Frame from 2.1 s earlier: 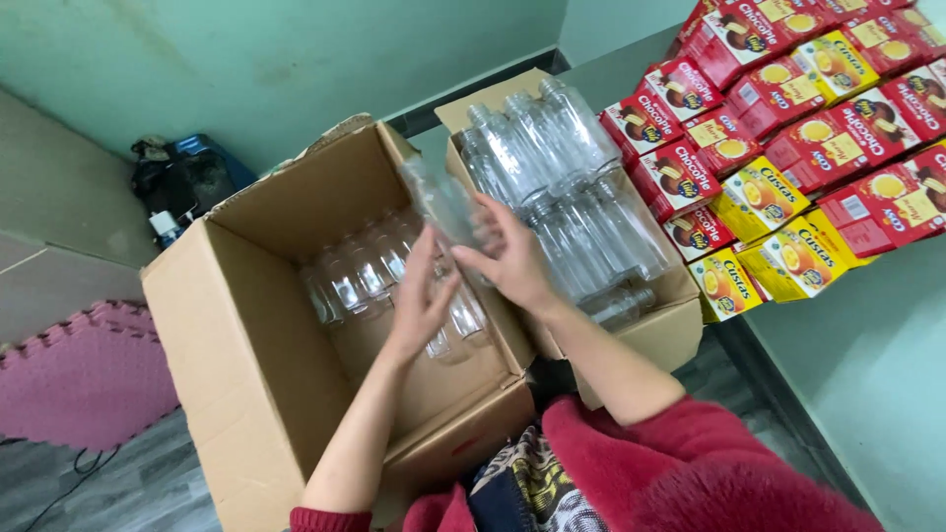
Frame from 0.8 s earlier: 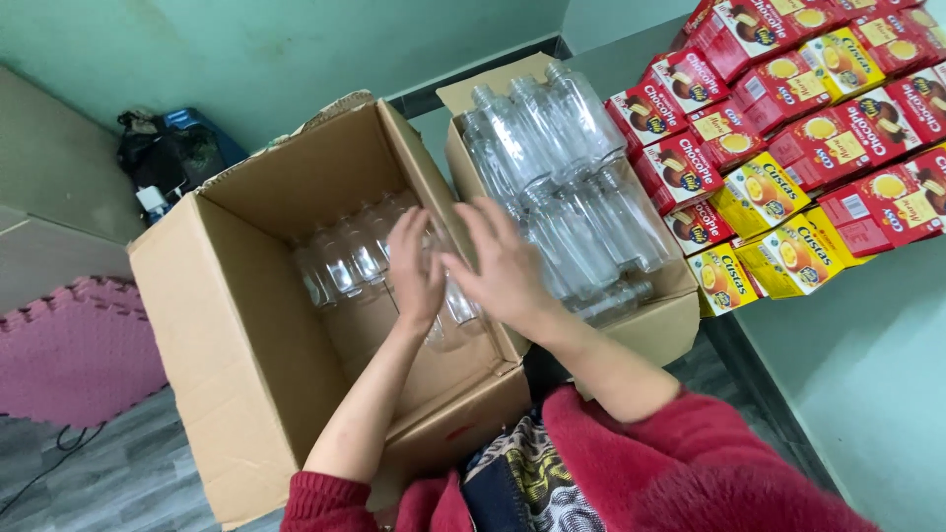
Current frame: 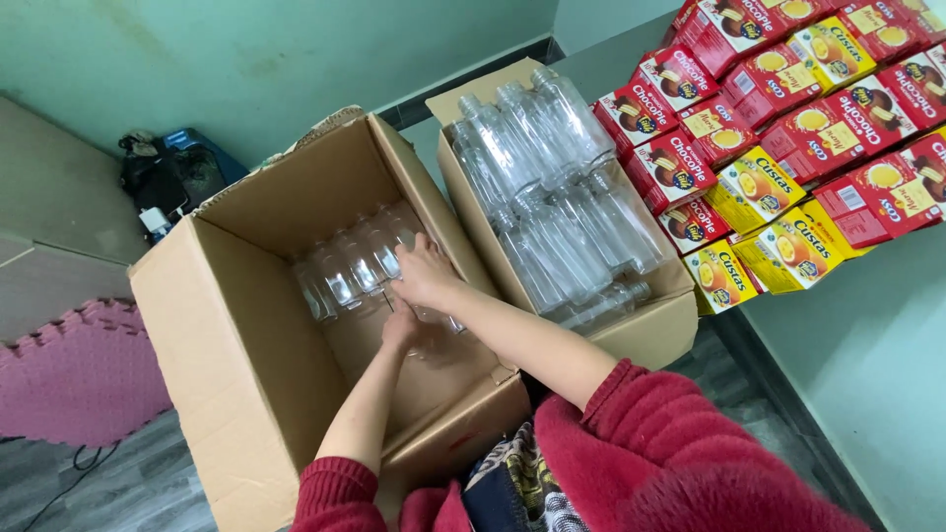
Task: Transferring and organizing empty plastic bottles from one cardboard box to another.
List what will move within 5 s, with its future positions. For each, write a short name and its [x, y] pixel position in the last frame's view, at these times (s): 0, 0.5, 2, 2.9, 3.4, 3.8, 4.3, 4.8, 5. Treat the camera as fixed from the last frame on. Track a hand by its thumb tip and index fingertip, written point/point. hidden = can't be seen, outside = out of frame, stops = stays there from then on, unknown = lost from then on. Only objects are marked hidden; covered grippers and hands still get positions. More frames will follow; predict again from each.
clear plastic bottle: [420, 322] [374, 256] [624, 230] hidden hidden hidden hidden hidden hidden
clear plastic bottle: [454, 315] [454, 315] [454, 315] [454, 315] [448, 309] [377, 271] [430, 193] [627, 190] [652, 194]
left hand: [441, 326]/[397, 291] [373, 286]/[365, 222] [566, 293]/[583, 249] [416, 246]/[388, 215] [437, 282]/[414, 250] [390, 264]/[382, 237] [413, 228]/[395, 179] [587, 232]/[586, 178] [619, 252]/[623, 201]
right hand: [395, 285]/[404, 262] [373, 228]/[391, 215] [594, 245]/[611, 205] [364, 256]/[368, 213] [384, 262]/[393, 239] [366, 233]/[386, 203] [406, 212]/[435, 165] [576, 197]/[613, 136] [635, 210]/[663, 154]

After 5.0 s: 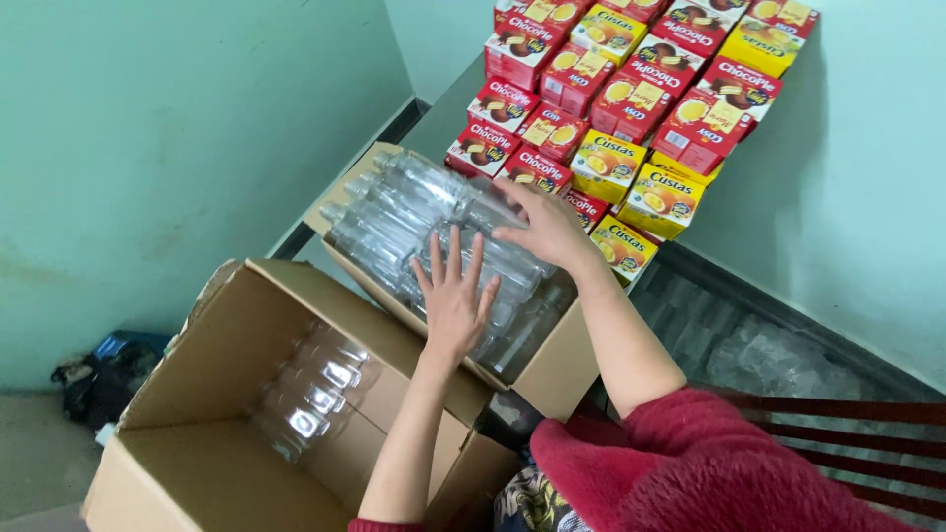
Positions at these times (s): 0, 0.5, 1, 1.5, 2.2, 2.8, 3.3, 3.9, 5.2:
clear plastic bottle: [500, 219] [505, 224] [510, 228] [503, 231] [505, 239] stops
clear plastic bottle: [278, 436] [278, 436] [278, 436] [278, 436] [278, 436] [270, 442] [264, 448] [272, 438] [260, 395]
left hand: [500, 279]/[482, 234] [495, 282]/[486, 248] [481, 283]/[468, 249] [485, 294]/[474, 255] [430, 294]/[410, 255] [299, 410]/[257, 417] [307, 443]/[276, 435] [304, 439]/[284, 435] [271, 449]/[265, 433]
right hand: [495, 237]/[493, 181] [492, 239]/[502, 203] [492, 221]/[507, 200] [485, 243]/[503, 211] [425, 239]/[445, 190] [235, 421]/[246, 381] [277, 425]/[287, 393] [262, 430]/[276, 397] [209, 383]/[254, 360]

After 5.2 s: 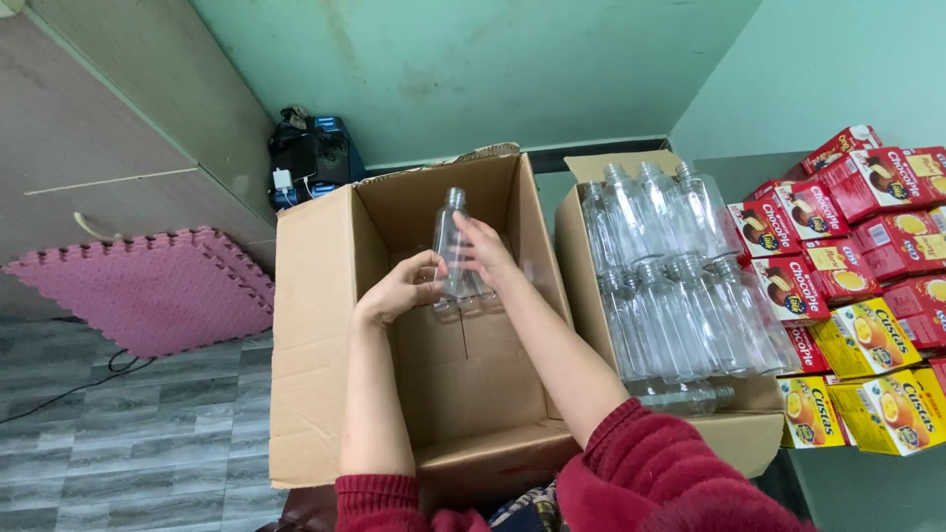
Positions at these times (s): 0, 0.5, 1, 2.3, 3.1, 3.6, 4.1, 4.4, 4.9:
clear plastic bottle: [451, 245] [477, 221] [605, 259] [704, 400] [691, 393] stops
clear plastic bottle: [433, 283] [433, 283] [433, 283] [433, 283] [433, 283] [432, 274] [431, 265] [431, 271] [432, 253]
left hand: [444, 288]/[450, 273] [465, 250]/[457, 229] [608, 324]/[585, 235] [668, 433]/[696, 422] [602, 281]/[610, 265] [454, 271]/[437, 248] [449, 293]/[441, 265] [449, 284]/[437, 269] [440, 274]/[408, 261]
right hand: [449, 206]/[464, 218] [479, 209]/[483, 187] [631, 242]/[663, 204] [714, 414]/[756, 393] [617, 293]/[655, 248] [443, 259]/[464, 232] [451, 293]/[459, 264] [452, 298]/[459, 273] [431, 266]/[464, 253]

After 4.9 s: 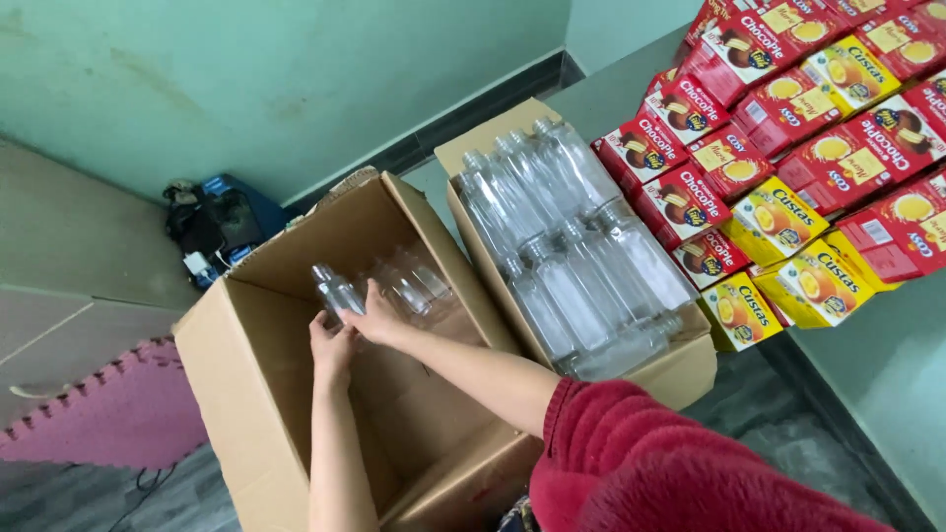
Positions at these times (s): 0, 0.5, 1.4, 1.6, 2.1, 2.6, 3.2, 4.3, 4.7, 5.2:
clear plastic bottle: [341, 297] [397, 236] [640, 376] [630, 364] [635, 353] [645, 362] [639, 395] [458, 346] [463, 360] [511, 399]
left hand: [355, 316]/[323, 313] [405, 295]/[379, 262] [606, 427]/[615, 373] [594, 412]/[603, 366] [590, 405]/[608, 375] [593, 433]/[631, 412] [600, 443]/[603, 370] [459, 376]/[464, 324] [462, 395]/[473, 347] [502, 426]/[516, 380]
right hand: [339, 316]/[373, 282] [403, 285]/[430, 237] [632, 379]/[707, 362] [638, 372]/[709, 356] [649, 358]/[703, 341] [650, 356]/[722, 355] [628, 396]/[726, 402] [445, 371]/[491, 307] [450, 371]/[482, 313] [477, 360]/[485, 332]

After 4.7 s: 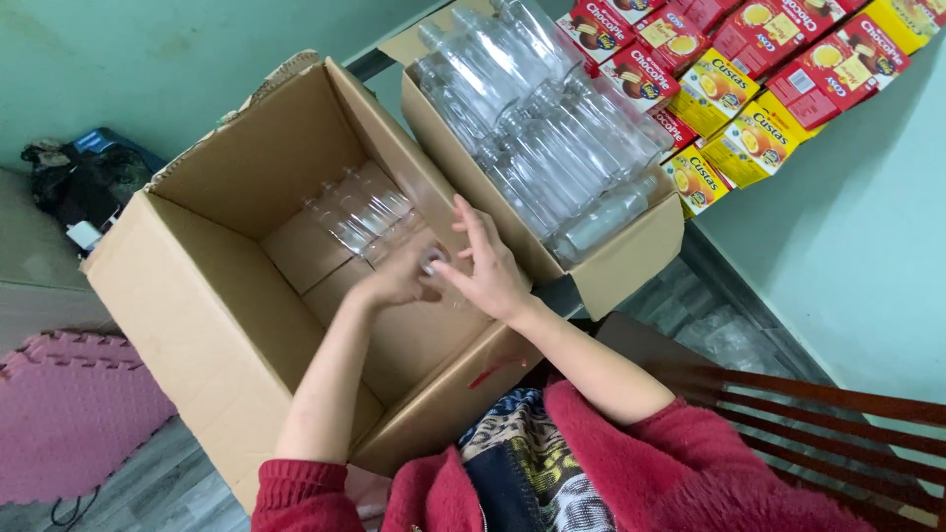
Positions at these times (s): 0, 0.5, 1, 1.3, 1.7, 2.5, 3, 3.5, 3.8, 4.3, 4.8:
clear plastic bottle: [436, 269] [483, 313] [437, 227] [426, 218] [440, 234] [438, 222] hidden hidden hidden hidden hidden
left hand: [441, 303]/[445, 254] [479, 337]/[486, 293] [448, 253]/[420, 236] [414, 201]/[398, 176] [442, 257]/[429, 206] [425, 238]/[414, 199] [531, 312]/[530, 243] [528, 317]/[535, 265] [530, 314]/[536, 257] [484, 266]/[480, 231] [364, 225]/[307, 236]
right hand: [432, 263]/[459, 195] [459, 248]/[464, 216] [457, 245]/[464, 219] [455, 251]/[481, 202] [438, 269]/[464, 210] [437, 282]/[461, 212] [573, 141]/[595, 77] [579, 123]/[596, 80] [583, 111]/[604, 75] [392, 203]/[399, 162] [390, 206]/[390, 179]

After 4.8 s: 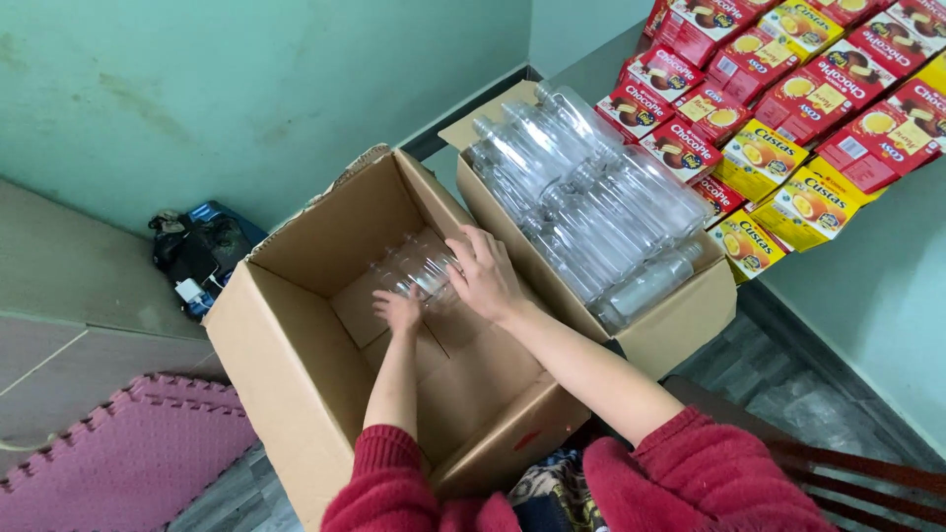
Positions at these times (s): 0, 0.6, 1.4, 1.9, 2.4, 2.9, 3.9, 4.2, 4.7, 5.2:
clear plastic bottle: [402, 281] [405, 282] [473, 135] [545, 142] [540, 139] [536, 134] stops
clear plastic bottle: [423, 270] [423, 270] [423, 270] [423, 270] [423, 270] [423, 270] [423, 270] [423, 270] [421, 270] [470, 209]
left hand: [421, 281]/[371, 290] [414, 278]/[385, 292] [489, 148]/[423, 138] [561, 138]/[511, 129] [536, 138]/[513, 142] [514, 127]/[483, 128] [371, 215]/[354, 199] [439, 256]/[414, 247] [410, 267]/[374, 278] [438, 229]/[451, 173]
right hand: [446, 265]/[447, 241] [447, 264]/[447, 244] [468, 254]/[457, 240] [484, 243]/[483, 224] [480, 242]/[483, 232] [461, 257]/[465, 227] [461, 255]/[460, 240] [459, 251]/[457, 237] [462, 249]/[461, 236] [473, 231]/[488, 200]

